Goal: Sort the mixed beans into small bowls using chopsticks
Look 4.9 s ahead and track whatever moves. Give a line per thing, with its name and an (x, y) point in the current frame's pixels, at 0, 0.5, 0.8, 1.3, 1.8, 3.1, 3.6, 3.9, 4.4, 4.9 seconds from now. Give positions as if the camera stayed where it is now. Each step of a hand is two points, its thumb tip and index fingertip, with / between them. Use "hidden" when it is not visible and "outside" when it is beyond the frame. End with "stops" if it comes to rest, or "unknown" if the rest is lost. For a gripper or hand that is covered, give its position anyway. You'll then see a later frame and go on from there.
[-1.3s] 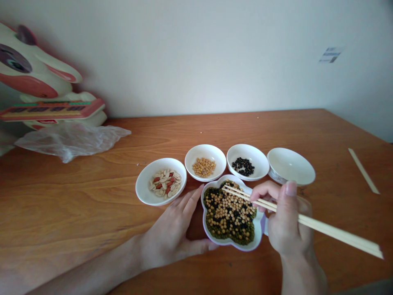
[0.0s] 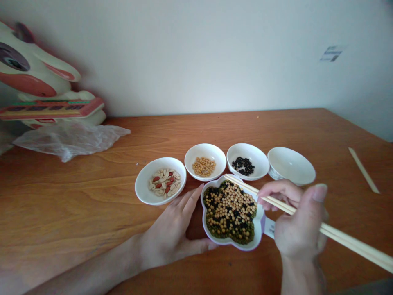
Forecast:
pair of wooden chopsticks: (309, 220) (302, 217) (304, 217) (301, 216) (310, 221) (309, 218) (305, 217) (311, 219) (302, 216) (306, 219)
right hand: (319, 188)/(258, 201) (288, 183)/(252, 202) (290, 183)/(253, 202) (287, 183)/(251, 203) (328, 193)/(262, 205) (300, 185)/(256, 203) (292, 183)/(254, 202) (298, 184)/(255, 202) (287, 182)/(252, 201) (292, 184)/(253, 204)

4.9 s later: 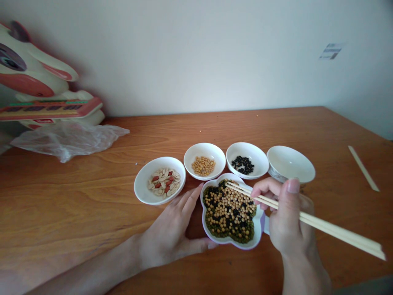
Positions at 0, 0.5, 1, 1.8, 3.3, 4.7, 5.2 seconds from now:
pair of wooden chopsticks: (305, 218) (298, 214) (298, 216) (295, 213) (300, 217) (304, 221) (305, 222)
right hand: (291, 182)/(253, 203) (279, 182)/(251, 201) (282, 183)/(249, 202) (278, 182)/(248, 201) (290, 184)/(250, 201) (345, 200)/(262, 201) (316, 190)/(252, 197)

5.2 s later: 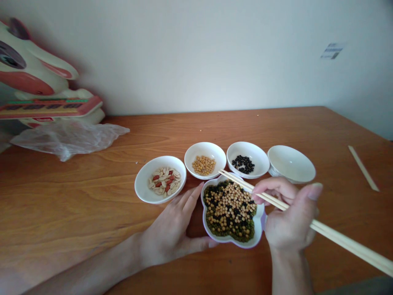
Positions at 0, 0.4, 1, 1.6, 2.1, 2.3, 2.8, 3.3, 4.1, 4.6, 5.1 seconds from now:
pair of wooden chopsticks: (307, 220) (314, 214) (313, 217) (312, 216) (313, 215) (312, 216) (296, 219) (305, 221) (296, 218) (304, 221) (304, 221)
right hand: (319, 188)/(253, 196) (309, 180)/(260, 197) (300, 182)/(262, 201) (296, 181)/(259, 200) (310, 183)/(263, 201) (342, 190)/(267, 197) (290, 180)/(243, 194) (304, 188)/(255, 206) (275, 184)/(246, 213) (289, 186)/(249, 210) (337, 201)/(259, 198)

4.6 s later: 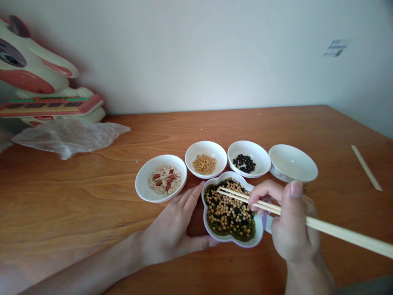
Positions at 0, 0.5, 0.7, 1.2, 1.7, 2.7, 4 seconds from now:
pair of wooden chopsticks: (307, 221) (307, 221) (302, 222) (306, 223) (306, 221) (293, 218) (301, 214)
right hand: (292, 185)/(250, 209) (343, 200)/(261, 198) (298, 184)/(246, 194) (301, 183)/(249, 194) (314, 187)/(252, 197) (276, 185)/(243, 211) (322, 185)/(260, 211)

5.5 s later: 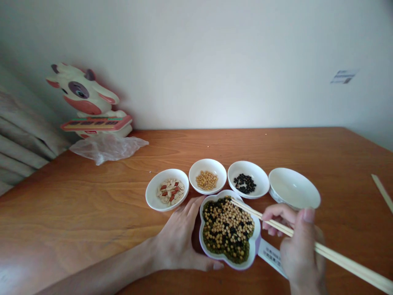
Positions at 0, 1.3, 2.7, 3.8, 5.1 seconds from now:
pair of wooden chopsticks: (313, 245) (268, 234) (267, 237) (275, 243) (274, 243)
left hand: (218, 271)/(213, 200) (211, 263)/(208, 197) (210, 265)/(207, 197) (211, 259)/(209, 200) (211, 261)/(210, 199)
right hand: (310, 212)/(262, 225) (265, 211)/(237, 232) (273, 212)/(235, 216) (267, 214)/(242, 238) (260, 212)/(236, 231)

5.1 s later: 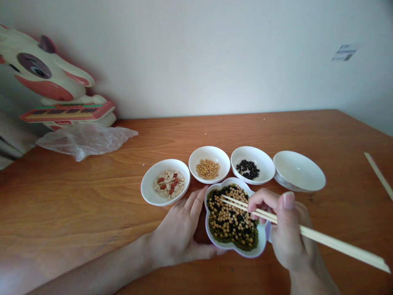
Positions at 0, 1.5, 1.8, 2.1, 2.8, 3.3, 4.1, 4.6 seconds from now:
right hand: (286, 198)/(252, 221) (290, 196)/(255, 223) (290, 198)/(254, 223) (288, 197)/(253, 223) (293, 197)/(255, 222) (293, 196)/(256, 222) (288, 197)/(253, 224) (309, 201)/(258, 224)

